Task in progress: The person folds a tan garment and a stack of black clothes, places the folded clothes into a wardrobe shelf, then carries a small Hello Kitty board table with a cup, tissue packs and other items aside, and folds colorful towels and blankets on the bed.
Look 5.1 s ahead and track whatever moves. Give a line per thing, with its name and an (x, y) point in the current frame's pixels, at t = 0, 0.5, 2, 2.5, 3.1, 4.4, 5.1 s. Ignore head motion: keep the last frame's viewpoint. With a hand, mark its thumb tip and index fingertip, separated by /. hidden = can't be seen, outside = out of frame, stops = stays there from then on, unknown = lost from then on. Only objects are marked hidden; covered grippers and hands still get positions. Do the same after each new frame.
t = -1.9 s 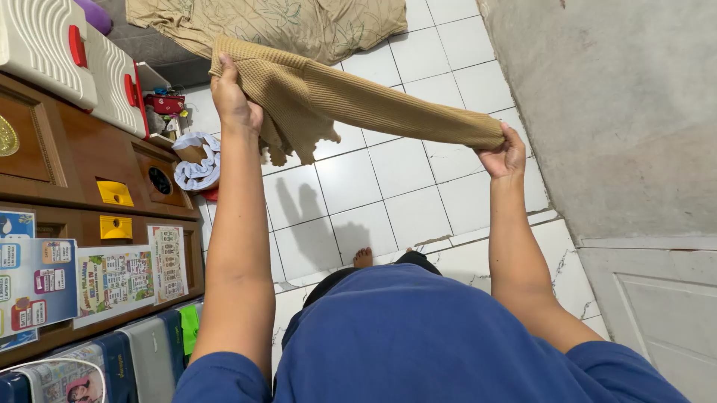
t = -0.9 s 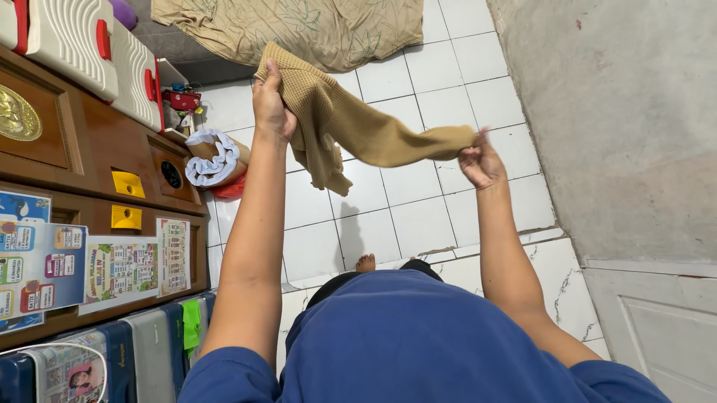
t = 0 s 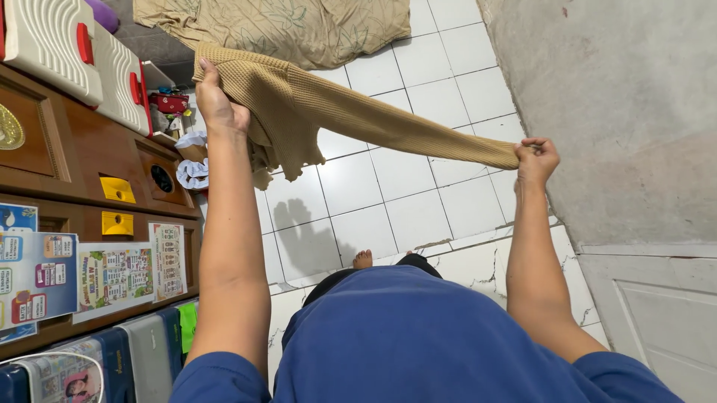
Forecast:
tan ribbed sweater: (291, 103) (294, 108) (324, 174) (348, 137) (369, 138) (404, 131) (424, 115)
left hand: (199, 56)/(223, 50) (236, 51)/(256, 51) (280, 108)/(288, 104) (313, 75)/(323, 78) (367, 89)/(367, 86) (369, 87)/(387, 72) (376, 25)/(393, 28)
right hand: (516, 147)/(527, 142) (505, 129)/(517, 120) (397, 213)/(380, 216) (393, 154)/(379, 152) (388, 141)/(379, 137) (447, 94)/(444, 95) (458, 139)/(458, 134)

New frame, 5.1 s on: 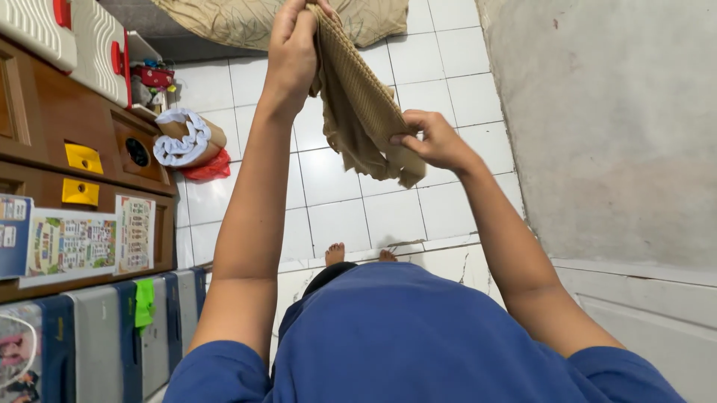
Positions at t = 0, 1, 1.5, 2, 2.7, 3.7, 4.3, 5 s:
tan ribbed sweater: (361, 110) (421, 129) (374, 115) (400, 93) (414, 130) (256, 46) (227, 11) outside
left hand: (308, 14)/(325, 18) (434, 76)/(447, 63) (304, 40)/(301, 32) (308, 90)/(313, 62) (427, 59)/(439, 72) (198, 44)/(193, 10) outside outside
right hand: (399, 138)/(399, 133) (423, 142)/(421, 129) (425, 150)/(424, 140) (583, 53)/(567, 46) (476, 97)/(463, 85) (308, 2)/(284, 7) outside outside

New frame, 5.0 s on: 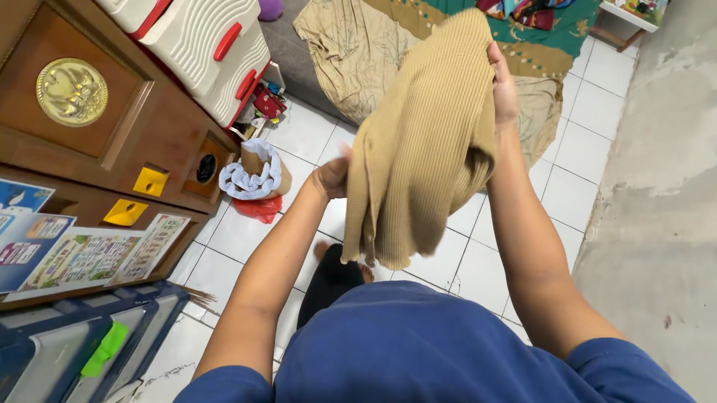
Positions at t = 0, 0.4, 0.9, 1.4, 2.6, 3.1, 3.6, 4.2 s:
tan ribbed sweater: (423, 146) (371, 110) outside hidden hidden hidden hidden hidden
left hand: (358, 149)/(396, 148) (362, 76)/(379, 83) outside outside outside (705, 19)/outside outside outside
right hand: (494, 47)/(461, 39) (390, 85)/(369, 43) outside unknown

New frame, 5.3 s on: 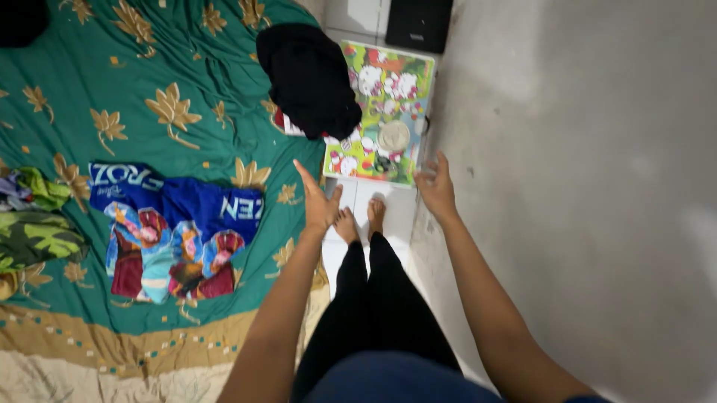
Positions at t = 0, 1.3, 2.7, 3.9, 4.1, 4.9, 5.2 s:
stack of black clothes: (308, 81) (312, 116) (155, 308) outside outside outside outside
left hand: (341, 190)/(293, 165) (315, 134)/(294, 129) outside/(148, 400) outside outside outside outside
right hand: (414, 177)/(438, 154) (331, 153)/(328, 140) (167, 299)/(164, 269) outside outside outside outside

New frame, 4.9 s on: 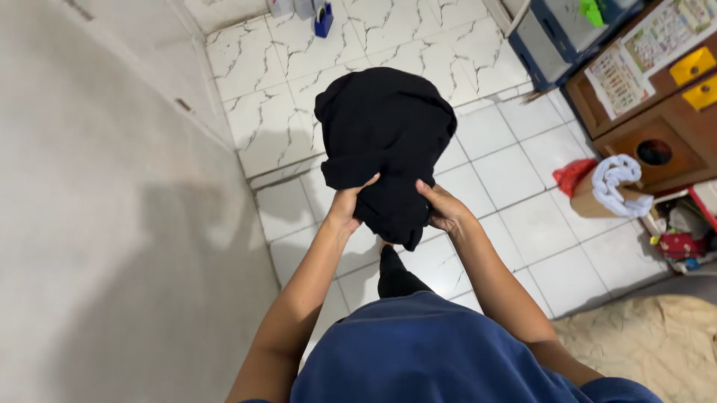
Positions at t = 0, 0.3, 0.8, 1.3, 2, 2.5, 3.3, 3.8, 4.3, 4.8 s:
stack of black clothes: (384, 146) (421, 60) outside outside outside outside outside outside outside outside
left hand: (375, 174)/(379, 166) (390, 61)/(403, 66) outside outside outside outside outside outside outside outside
right hand: (419, 179)/(408, 180) (451, 74)/(425, 88) outside outside outside outside outside outside outside outside

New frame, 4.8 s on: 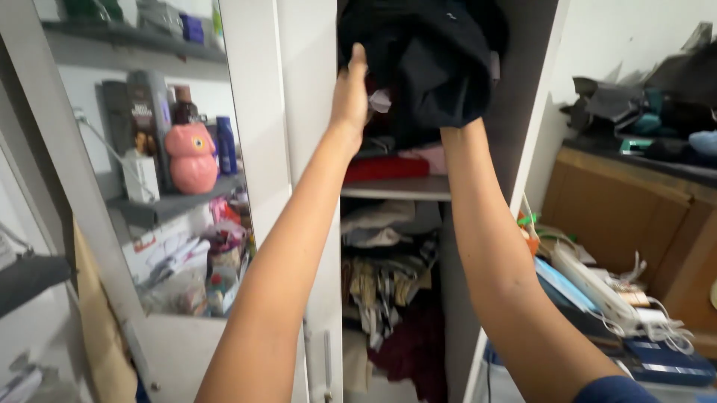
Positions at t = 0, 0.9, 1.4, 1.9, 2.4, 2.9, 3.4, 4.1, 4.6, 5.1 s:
stack of black clothes: (423, 58) (404, 56) (383, 95) hidden hidden hidden hidden hidden hidden hidden
white sliding wardrobe door: (309, 134) (309, 134) (309, 134) (310, 268) (362, 302) (416, 335) outside hidden hidden hidden
left hand: (359, 49)/(364, 51) (397, 104)/(396, 62) (354, 262)/(333, 233) (358, 370)/(325, 356) (403, 387)/(376, 359) (425, 390)/(406, 360) outside unknown
right hand: (418, 107)/(427, 87) (398, 52)/(411, 33) (385, 96)/(413, 53) (418, 306)/(427, 272) outside/(501, 364) outside outside unknown

